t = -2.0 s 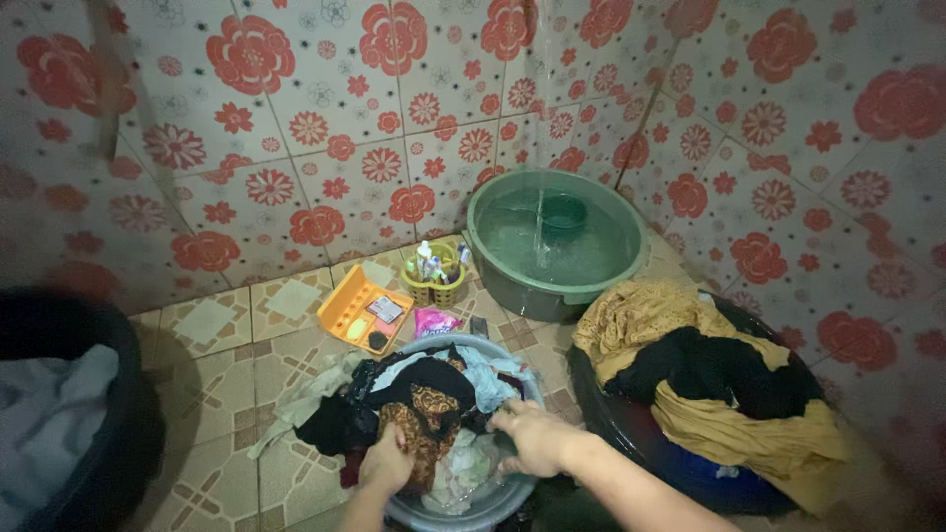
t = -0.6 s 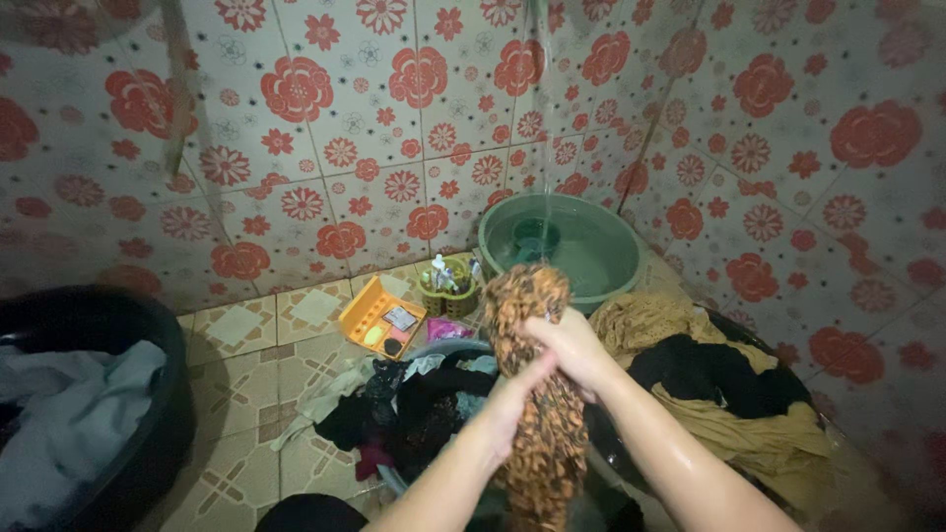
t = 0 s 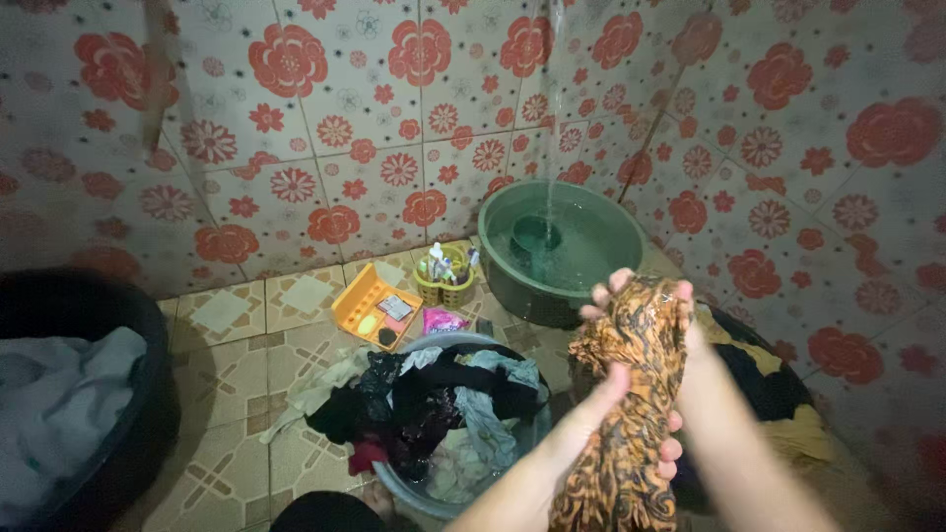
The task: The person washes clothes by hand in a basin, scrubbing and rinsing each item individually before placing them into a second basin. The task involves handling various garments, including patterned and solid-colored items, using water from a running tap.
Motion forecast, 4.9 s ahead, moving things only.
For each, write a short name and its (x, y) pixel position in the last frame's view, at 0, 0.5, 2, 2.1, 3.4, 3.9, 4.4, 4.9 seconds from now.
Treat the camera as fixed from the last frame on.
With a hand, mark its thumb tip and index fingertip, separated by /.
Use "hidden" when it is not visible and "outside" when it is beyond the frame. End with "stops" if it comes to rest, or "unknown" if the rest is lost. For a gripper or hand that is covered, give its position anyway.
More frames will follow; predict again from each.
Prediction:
orange and black patterned garment: (636, 392) (600, 433) (693, 337) (702, 345) (735, 356) (763, 331) stops
black and light blue clothes: (473, 392) (473, 392) (473, 392) (473, 392) (473, 392) (473, 392) (473, 392) (501, 408)
left hand: (613, 367)/(659, 413) (630, 390)/(627, 391) (656, 367)/(603, 307) (687, 409)/(651, 336) (673, 460)/(703, 452) (587, 500)/(587, 474) (462, 434)/(446, 385) (463, 428)/(463, 414)
right hand: (684, 279)/(613, 286) (548, 355)/(553, 341) (810, 301)/(748, 281) (766, 286)/(718, 285) (752, 302)/(735, 297) (705, 454)/(701, 418) (578, 436)/(565, 401) (561, 447)/(546, 414)

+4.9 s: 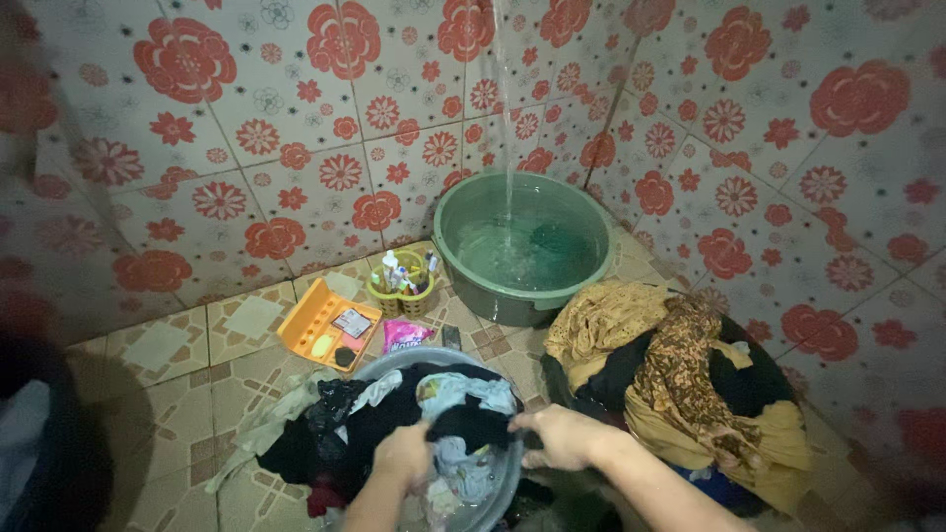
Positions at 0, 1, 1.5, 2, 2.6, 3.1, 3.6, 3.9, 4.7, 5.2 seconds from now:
black and light blue clothes: (467, 424) (576, 372) (616, 391) (610, 406) (657, 453) (582, 471) (668, 404) (724, 339) (703, 354) (703, 354)
dark purple patterned garment: (444, 414) (444, 414) (444, 414) (444, 414) (444, 414) (444, 414) (444, 414) (444, 414) (455, 416) (529, 384)
left hand: (428, 449)/(429, 431) (485, 313)/(530, 304) (510, 393)/(585, 417) (604, 415)/(627, 408) (625, 415)/(684, 420) (618, 495)/(591, 470) (697, 452)/(634, 382) (720, 395)/(676, 347) (434, 464)/(416, 403) (517, 364)/(528, 360)
right hand: (530, 468)/(513, 430) (625, 346)/(606, 320) (664, 337)/(628, 325) (641, 341)/(579, 350) (683, 351)/(612, 337) (545, 430)/(554, 413) (647, 357)/(665, 305) (731, 331)/(742, 296) (547, 413)/(540, 374) (556, 462)/(549, 407)

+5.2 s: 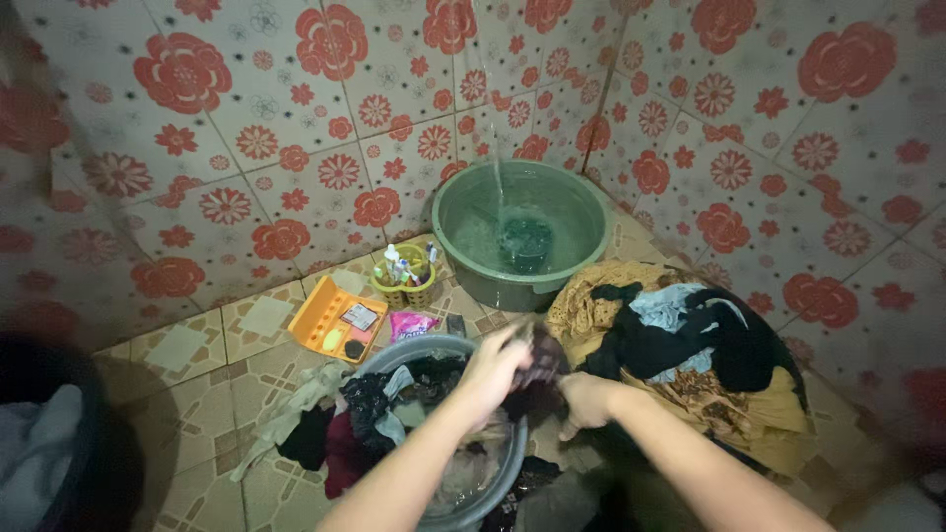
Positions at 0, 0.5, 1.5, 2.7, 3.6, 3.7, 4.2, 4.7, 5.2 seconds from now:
dark purple patterned garment: (535, 369) (659, 236) (658, 327) (580, 386) (573, 441) (573, 441) (566, 356) (458, 347) (507, 333)
left hand: (522, 350)/(533, 346) (634, 162)/(664, 190) (477, 352)/(455, 290) (577, 389)/(620, 411) (595, 380)/(582, 369) (580, 372)/(561, 355) (563, 320)/(561, 307) (431, 253)/(355, 246) (460, 304)/(482, 309)
right hand: (567, 445)/(558, 392) (549, 341)/(555, 326) (740, 283)/(744, 269) (631, 271)/(540, 285) (492, 360)/(491, 328) (482, 358)/(485, 327) (632, 349)/(579, 350) (579, 510)/(555, 438) (586, 323)/(588, 277)

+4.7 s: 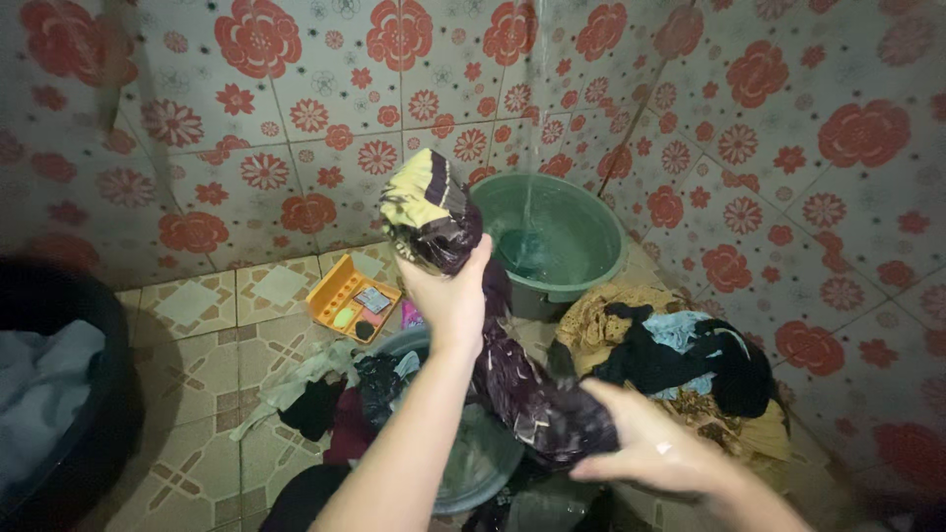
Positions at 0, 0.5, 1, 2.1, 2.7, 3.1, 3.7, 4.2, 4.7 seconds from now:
dark purple patterned garment: (495, 325) (534, 322) (599, 344) (581, 439) (731, 326) (711, 331) stops
maroon and black clothes: (352, 426) (352, 426) (352, 426) (352, 426) (352, 426) (352, 426) (350, 412) (397, 483) (511, 343)
left hand: (488, 238)/(418, 225) (505, 287)/(521, 295) (638, 386)/(585, 309) (624, 503)/(649, 494) (617, 437)/(655, 394) (538, 455)/(545, 416) (369, 451)/(353, 404) (414, 458)/(405, 456) (488, 342)/(496, 316)
right hand: (587, 479)/(569, 418) (606, 322)/(613, 281) (646, 311)/(577, 313) (536, 390)/(535, 369) (715, 383)/(722, 348) (622, 402)/(623, 367) (482, 445)/(471, 411) (489, 456)/(468, 406) (527, 372)/(511, 346)

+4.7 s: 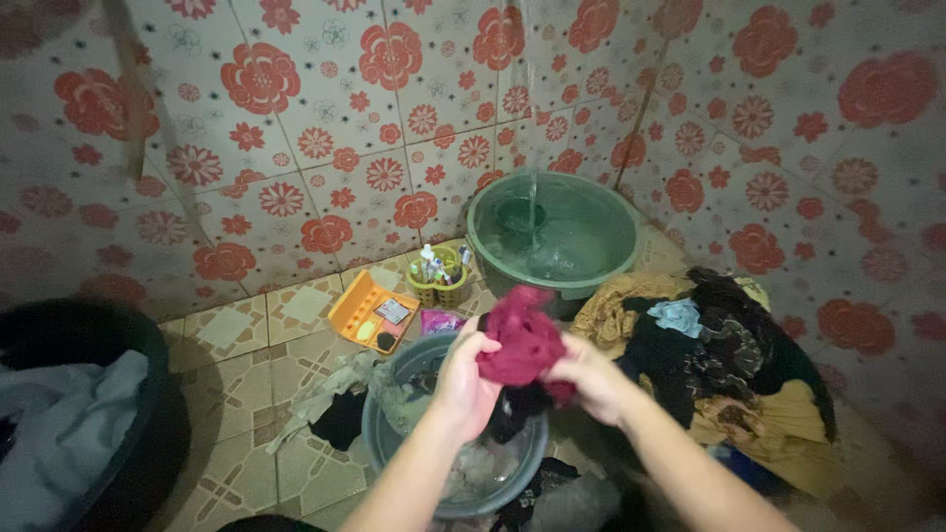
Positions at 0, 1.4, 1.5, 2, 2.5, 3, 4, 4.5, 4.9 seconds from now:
maroon and black clothes: (520, 347) (622, 421) (620, 414) (614, 409) (739, 322) (724, 346) stops
cream garment with pastel stripes: (466, 458) (466, 458) (466, 458) (466, 458) (466, 458) (463, 428) (478, 405) (498, 276) (492, 385)
left hand: (495, 348)/(504, 321) (610, 361)/(646, 402) (626, 368)/(645, 410) (635, 437)/(615, 423) (686, 371)/(680, 301) (482, 459)/(462, 442) (520, 380)/(509, 368) (502, 399)/(474, 368) (473, 339)/(468, 305)
right hand: (540, 376)/(524, 349) (636, 332)/(599, 335) (619, 337)/(614, 339) (590, 380)/(599, 376) (757, 291)/(809, 270) (568, 418)/(568, 373) (485, 403)/(480, 399) (550, 234)/(541, 219) (551, 431)/(545, 358)

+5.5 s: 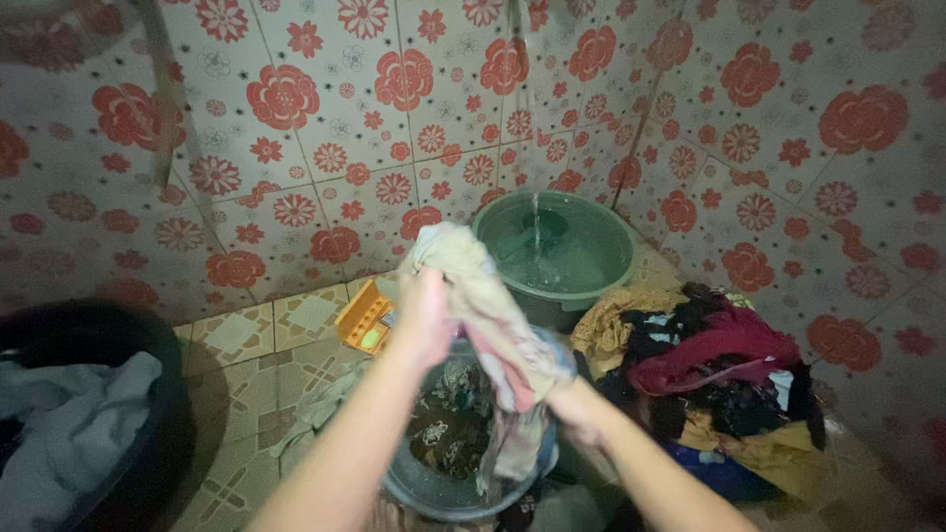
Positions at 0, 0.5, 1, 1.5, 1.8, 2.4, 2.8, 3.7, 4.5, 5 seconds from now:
cream garment with pastel stripes: (492, 332) (503, 350) (483, 385) (482, 387) (492, 395) (468, 336) (422, 314) (468, 304) (640, 317) (763, 322)
left hand: (446, 258)/(463, 240) (457, 308)/(474, 297) (525, 371)/(532, 371) (539, 347)/(545, 351) (521, 346)/(526, 351) (466, 283)/(463, 286) (413, 264)/(400, 265) (504, 313)/(485, 291) (620, 338)/(585, 274) (683, 416)/(669, 358)
right hand: (522, 390)/(510, 371) (542, 297)/(514, 297) (503, 297)/(493, 295) (483, 304)/(493, 301) (450, 327)/(450, 312) (524, 359)/(493, 362) (479, 413)/(473, 388) (497, 287)/(482, 295) (666, 329)/(644, 327) (752, 393)/(803, 343)

